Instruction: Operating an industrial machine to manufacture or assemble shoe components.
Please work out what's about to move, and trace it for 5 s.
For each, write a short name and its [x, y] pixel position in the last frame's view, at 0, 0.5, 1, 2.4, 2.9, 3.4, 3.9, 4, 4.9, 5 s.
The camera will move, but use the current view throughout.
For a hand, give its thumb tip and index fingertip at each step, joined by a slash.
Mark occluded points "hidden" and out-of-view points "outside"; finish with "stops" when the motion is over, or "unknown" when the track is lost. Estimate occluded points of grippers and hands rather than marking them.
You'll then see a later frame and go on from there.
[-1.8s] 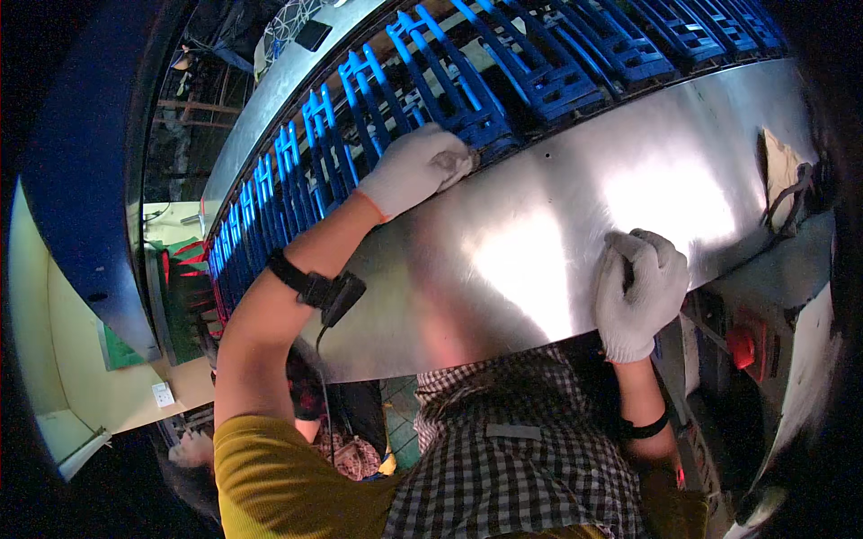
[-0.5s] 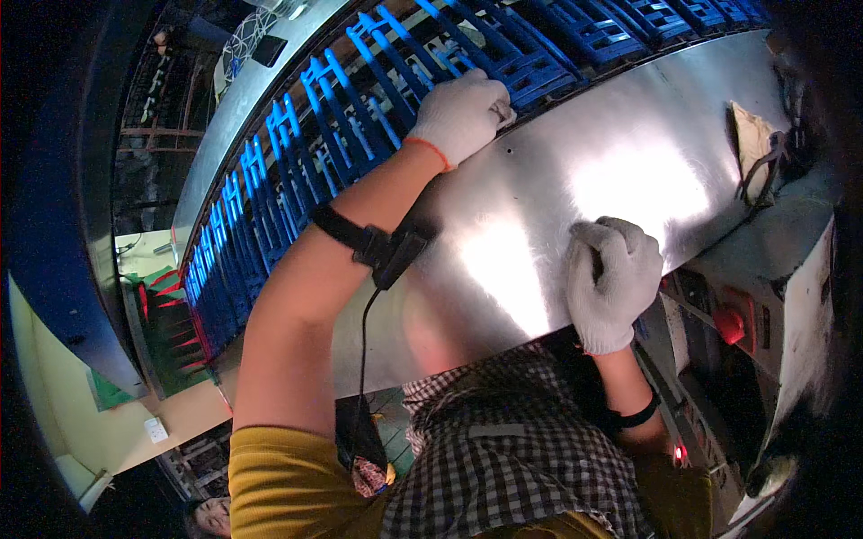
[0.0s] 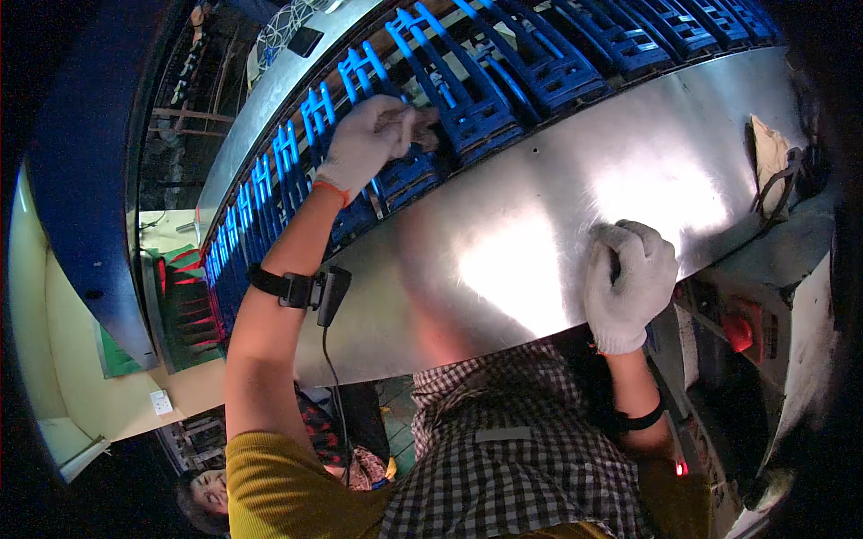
dirty gray-brown wiping rag: [419, 128] [489, 112] [550, 104] [470, 124] [481, 116] [491, 107] [501, 99] [503, 98] [423, 151] [455, 108]
left hand: [412, 110]/[416, 114] [482, 106]/[471, 110] [538, 122]/[543, 117] [467, 107]/[458, 111] [432, 24]/[418, 36] [452, 21]/[436, 27] [509, 76]/[501, 80] [505, 82]/[501, 70] [406, 271]/[386, 254] [359, 309]/[345, 303]
right hand: [607, 243]/[607, 232] [608, 243]/[613, 231] [613, 230]/[614, 218] [602, 237]/[604, 225] [600, 252]/[603, 235] [595, 250]/[598, 236] [610, 210]/[608, 204] [611, 207]/[608, 199] [436, 154]/[437, 142] [470, 102]/[473, 99]

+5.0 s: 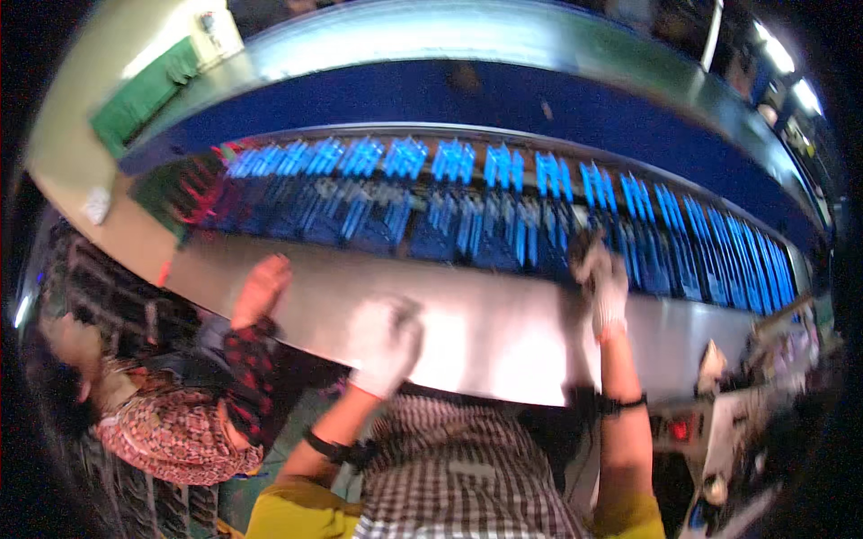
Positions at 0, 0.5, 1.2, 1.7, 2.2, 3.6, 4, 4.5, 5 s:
dirty gray-brown wiping rag: [584, 253] [547, 238] [531, 222] [533, 250] hidden [499, 243] [502, 232] [506, 221] hidden
left hand: [412, 327]/[407, 313] [383, 340]/[377, 326] [383, 347]/[381, 334] [383, 349]/[383, 338] [385, 353]/[383, 340] [387, 366]/[383, 353] [393, 368]/[389, 356] [393, 357]/[390, 348] [410, 350]/[407, 344]
right hand: [597, 257]/[596, 256] [543, 242]/[548, 240] [529, 236]/[539, 229] [533, 260]/[536, 255] [540, 184]/[544, 178] [506, 253]/[515, 244] [524, 203]/[529, 206] [507, 224]/[507, 228] [519, 239]/[530, 233]

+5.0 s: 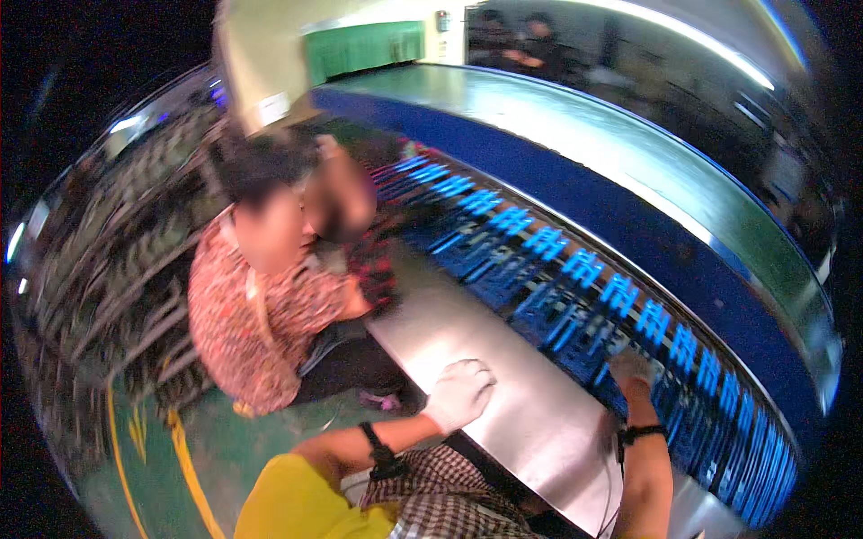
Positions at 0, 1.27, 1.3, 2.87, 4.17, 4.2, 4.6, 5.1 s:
right hand: [613, 358]/[624, 358] [624, 351]/[634, 348] [623, 351]/[634, 347] [630, 355]/[640, 349] [636, 361]/[643, 354] [636, 362]/[643, 356] [637, 364]/[644, 351] [642, 361]/[652, 350]

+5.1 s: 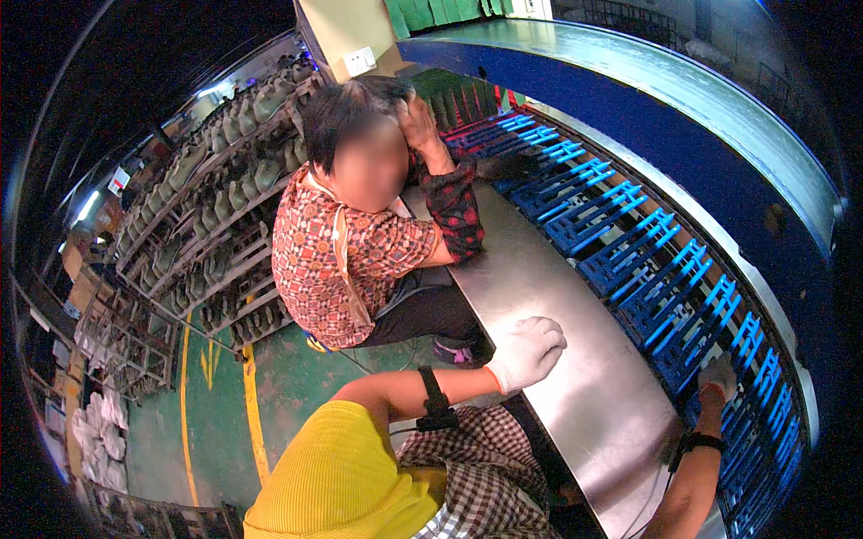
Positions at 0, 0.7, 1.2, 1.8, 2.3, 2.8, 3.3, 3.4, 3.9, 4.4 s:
dirty gray-brown wiping rag: hidden [707, 377] [712, 332] [712, 347] [706, 352] [700, 356] [693, 361] [694, 359] [689, 381] [658, 364]
left hand: [557, 351]/[560, 348] [557, 349]/[561, 346] [554, 357]/[561, 352] [556, 360]/[563, 353] [553, 360]/[562, 352] [554, 363]/[565, 355] [554, 366]/[563, 358] [554, 366]/[561, 358] [553, 370]/[558, 365] [553, 361]/[560, 354]
right hand: [714, 363]/[726, 354] [713, 375]/[712, 371] [711, 339]/[716, 335] [700, 360]/[703, 365] [725, 326]/[729, 329] [724, 341]/[724, 342] [691, 367]/[693, 368] [685, 368]/[688, 365] [693, 376]/[692, 384] [656, 371]/[657, 367]

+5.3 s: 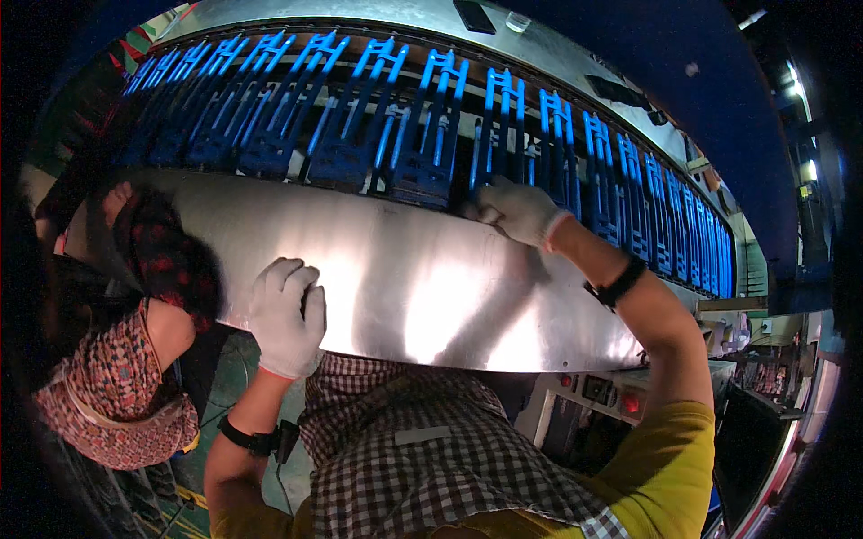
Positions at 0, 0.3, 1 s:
dirty gray-brown wiping rag: [476, 209] [460, 198] [510, 218]
right hand: [492, 218]/[481, 209] [469, 201]/[463, 196] [514, 220]/[510, 217]

